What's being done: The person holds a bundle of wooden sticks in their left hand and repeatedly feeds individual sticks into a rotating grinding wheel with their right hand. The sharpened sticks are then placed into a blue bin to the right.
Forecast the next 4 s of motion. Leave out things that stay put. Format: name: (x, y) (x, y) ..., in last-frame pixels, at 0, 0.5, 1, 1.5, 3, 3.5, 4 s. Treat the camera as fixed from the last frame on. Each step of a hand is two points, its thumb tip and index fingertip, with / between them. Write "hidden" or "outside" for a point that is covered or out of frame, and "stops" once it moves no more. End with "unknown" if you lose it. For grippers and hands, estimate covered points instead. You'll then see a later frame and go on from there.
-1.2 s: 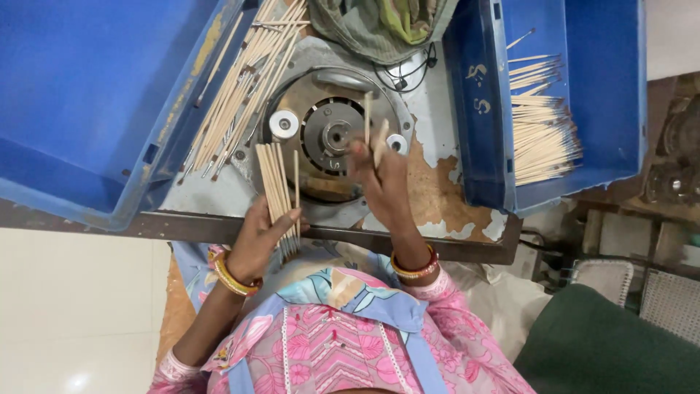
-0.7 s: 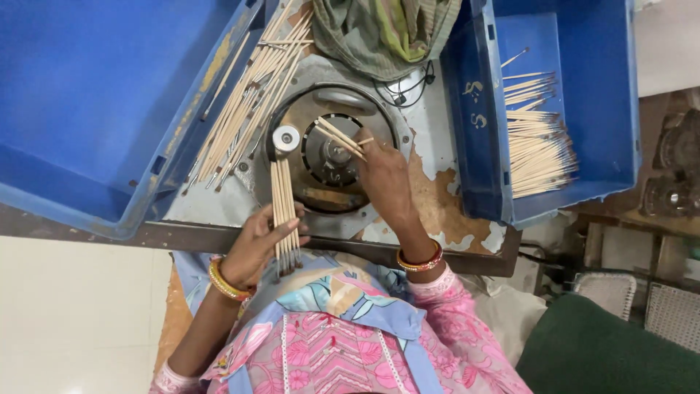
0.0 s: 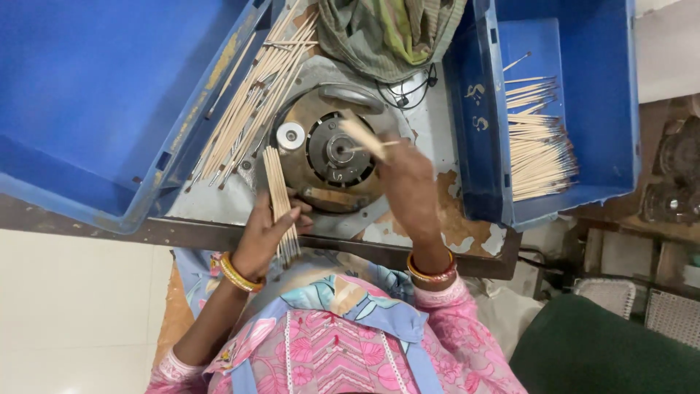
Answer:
bundle of wooden sticks: (280, 204) (280, 199) (288, 206) (295, 202) (286, 192) (276, 210) (262, 187)
small bunch of wooden sticks: (365, 137) (351, 147) (341, 139) (328, 183) (323, 175) (329, 139) (394, 161)
left hand: (297, 211)/(293, 198) (298, 217)/(296, 199) (295, 220)/(297, 207) (301, 217)/(301, 199) (300, 217)/(300, 198) (284, 226)/(293, 213) (281, 207)/(281, 193)
right hand: (378, 155)/(375, 144) (342, 178)/(335, 159) (360, 152)/(355, 131) (340, 200)/(338, 180) (335, 189)/(328, 174) (354, 156)/(351, 132) (353, 172)/(353, 163)

